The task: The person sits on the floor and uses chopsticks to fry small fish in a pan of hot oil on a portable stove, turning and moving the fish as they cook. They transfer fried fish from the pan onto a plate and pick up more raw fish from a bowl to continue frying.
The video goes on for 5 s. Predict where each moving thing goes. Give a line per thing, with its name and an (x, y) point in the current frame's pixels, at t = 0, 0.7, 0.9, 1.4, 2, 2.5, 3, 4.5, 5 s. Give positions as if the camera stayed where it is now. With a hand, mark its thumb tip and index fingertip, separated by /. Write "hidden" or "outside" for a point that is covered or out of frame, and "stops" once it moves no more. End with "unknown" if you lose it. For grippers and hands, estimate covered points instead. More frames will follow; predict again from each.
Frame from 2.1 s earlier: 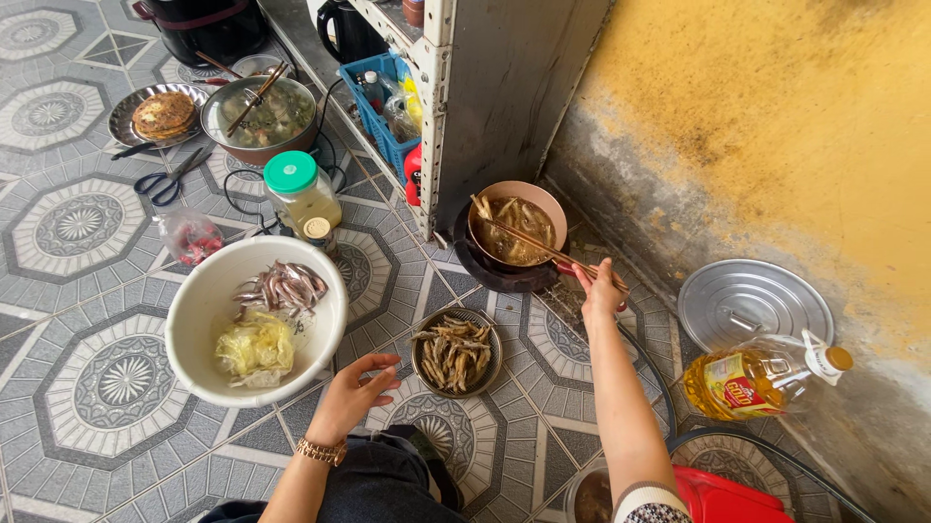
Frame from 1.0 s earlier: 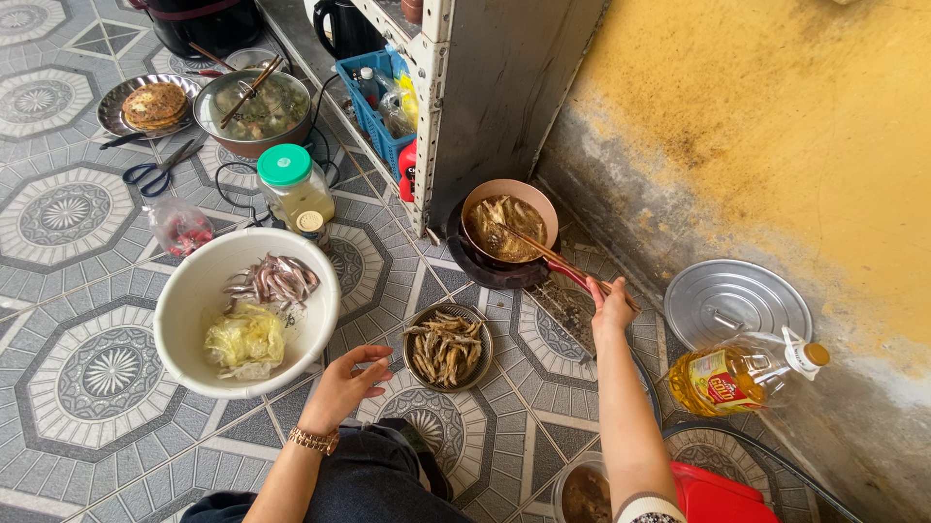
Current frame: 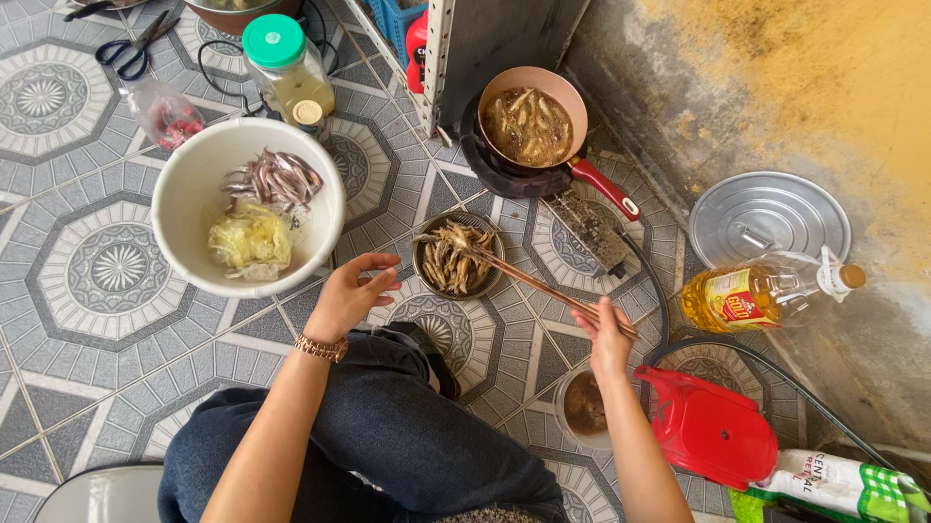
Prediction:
wooden cooking chopsticks: (545, 288) (582, 282) (612, 224) (600, 146) (579, 143) (585, 135) (566, 147) (571, 150) (582, 161)
right hand: (604, 300)/(593, 306) (631, 286)/(615, 287) (667, 241)/(654, 239) (613, 129)/(611, 144) (588, 108)/(587, 132) (612, 108)/(606, 124) (576, 136)/(572, 143) (598, 139)/(591, 148) (610, 145)/(603, 157)

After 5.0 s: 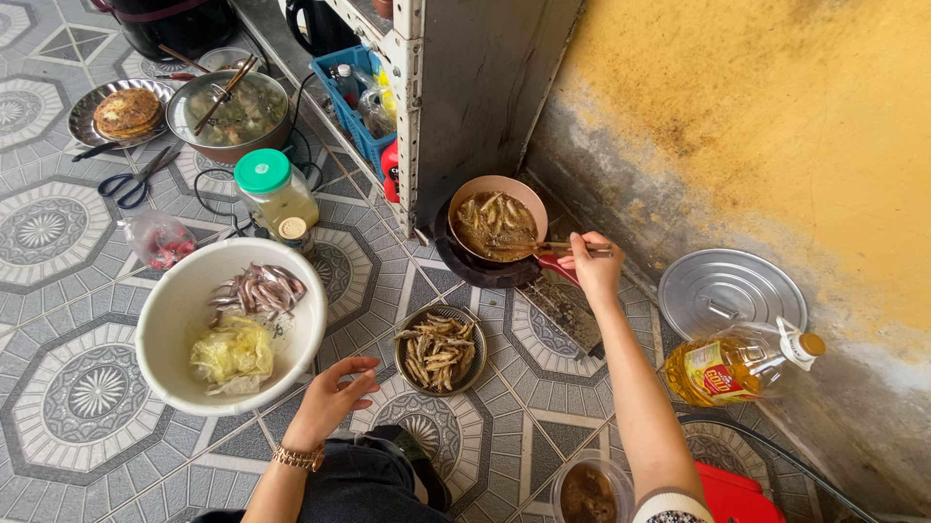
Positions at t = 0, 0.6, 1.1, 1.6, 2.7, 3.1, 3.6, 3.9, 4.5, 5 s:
wooden cooking chopsticks: (550, 248) (528, 240) (553, 236) (556, 245) (579, 252) (554, 259) (561, 245) (591, 240) (554, 243) (538, 248)
right hand: (574, 234)/(569, 244) (540, 230)/(536, 238) (576, 229)/(571, 236) (579, 235)/(576, 244) (609, 254)/(605, 255) (565, 261)/(563, 254) (582, 246)/(577, 248) (634, 241)/(628, 243) (576, 239)/(571, 239) (561, 243)/(554, 248)

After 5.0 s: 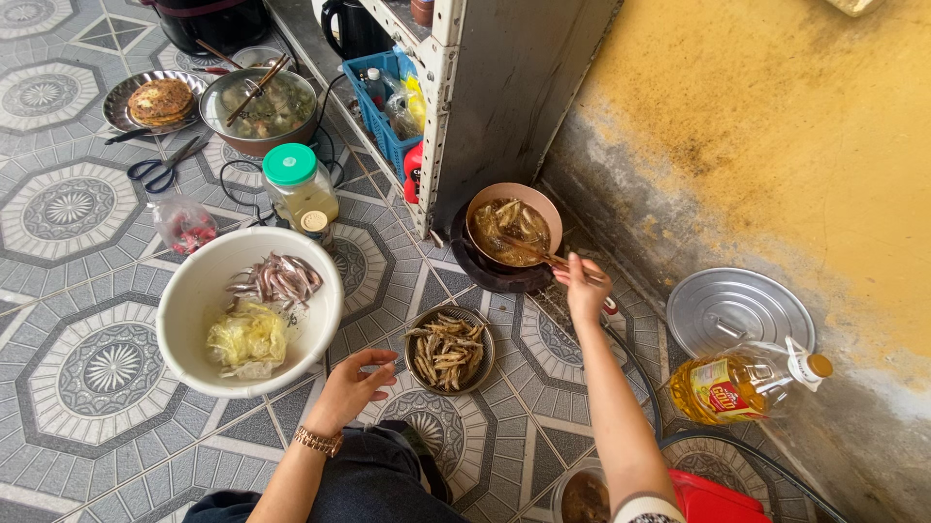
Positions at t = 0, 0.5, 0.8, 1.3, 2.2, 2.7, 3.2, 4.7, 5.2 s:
wooden cooking chopsticks: (550, 257) (585, 275) (588, 266) (559, 259) (587, 271) (596, 280) (519, 346) (556, 253) (562, 237)
small fried fish: hidden hidden hidden hidden (518, 230) (519, 239) (454, 339) hidden hidden
right hand: (573, 254)/(565, 258) (627, 272)/(619, 275) (624, 269)/(617, 272) (588, 251)/(581, 260) (632, 271)/(618, 277) (650, 285)/(637, 290) (545, 333)/(536, 342) (569, 246)/(563, 250) (584, 242)/(579, 242)

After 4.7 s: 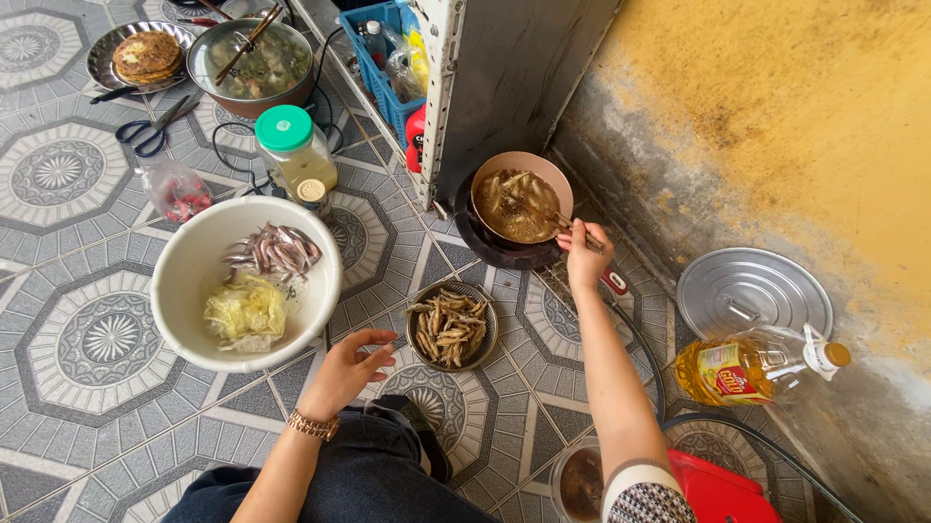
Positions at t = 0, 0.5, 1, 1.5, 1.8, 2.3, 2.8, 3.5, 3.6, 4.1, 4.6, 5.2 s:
wooden cooking chopsticks: (564, 227) (571, 210) (558, 211) (565, 208) (573, 206) (567, 212) (578, 214) (585, 222) (586, 219) (595, 225) (589, 220) (616, 234)
right hand: (578, 219)/(572, 223) (595, 216)/(589, 216) (584, 207)/(576, 213) (577, 205)/(573, 203) (587, 205)/(583, 205) (581, 208)/(577, 208) (591, 217)/(588, 215) (596, 222)/(593, 220) (598, 220)/(596, 218) (613, 220)/(608, 222) (601, 210)/(597, 212) (669, 234)/(656, 242)

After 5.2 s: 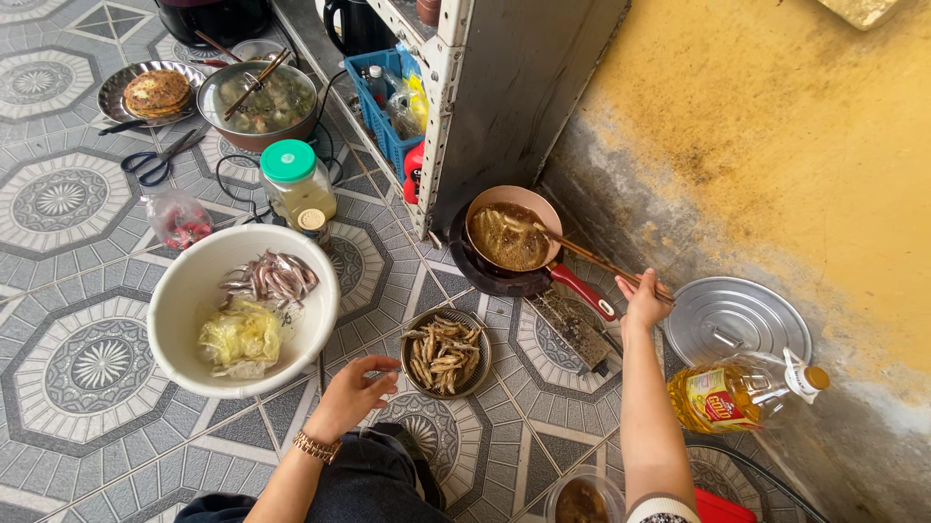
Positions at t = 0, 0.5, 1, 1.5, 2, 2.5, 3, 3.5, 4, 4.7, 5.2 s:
wooden cooking chopsticks: (604, 264) (594, 250) (574, 262) (570, 267) (564, 267) (581, 251) (590, 247) (589, 250) (577, 249) (585, 260) (595, 258)
right hand: (654, 264)/(642, 273) (613, 254)/(608, 253) (591, 246)/(586, 256) (585, 258)/(582, 261) (590, 251)/(585, 261) (591, 238)/(591, 245) (606, 234)/(604, 243) (606, 241)/(602, 249) (583, 237)/(583, 241) (597, 248)/(594, 254) (618, 244)/(616, 253)

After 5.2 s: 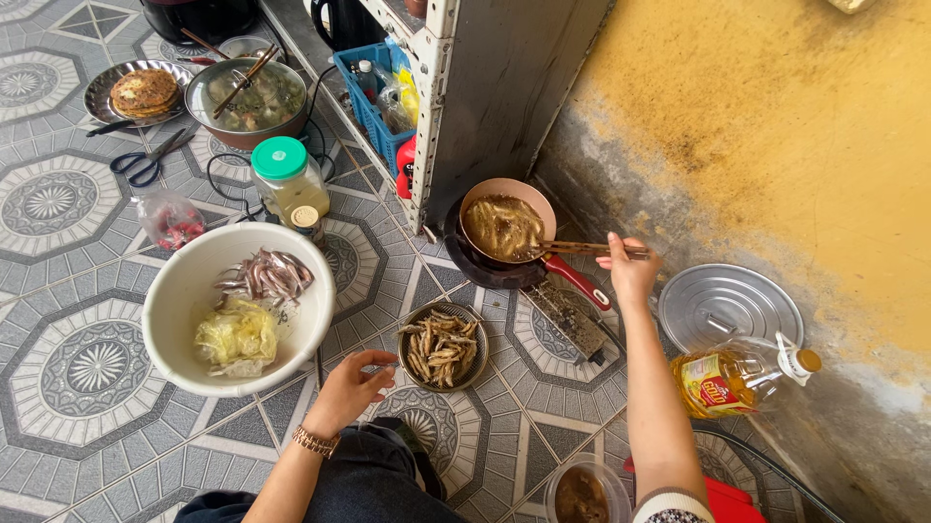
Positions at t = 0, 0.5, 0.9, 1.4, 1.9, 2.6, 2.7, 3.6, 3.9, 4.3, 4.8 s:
wooden cooking chopsticks: (589, 248) (604, 250) (571, 245) (565, 252) (574, 251) (581, 258) (588, 260) (587, 256) (581, 275) (550, 345) (571, 315)
small fried fish: hidden hidden hidden hidden hidden (513, 234) (515, 231) (513, 198) (508, 226) (451, 314) hidden
right hand: (612, 234)/(610, 243) (627, 240)/(621, 248) (592, 241)/(588, 245) (581, 246)/(578, 251) (598, 248)/(594, 252) (621, 250)/(613, 262) (631, 255)/(625, 263) (641, 269)/(626, 276) (629, 279)/(619, 285) (595, 341)/(584, 348) (616, 317)/(604, 320)

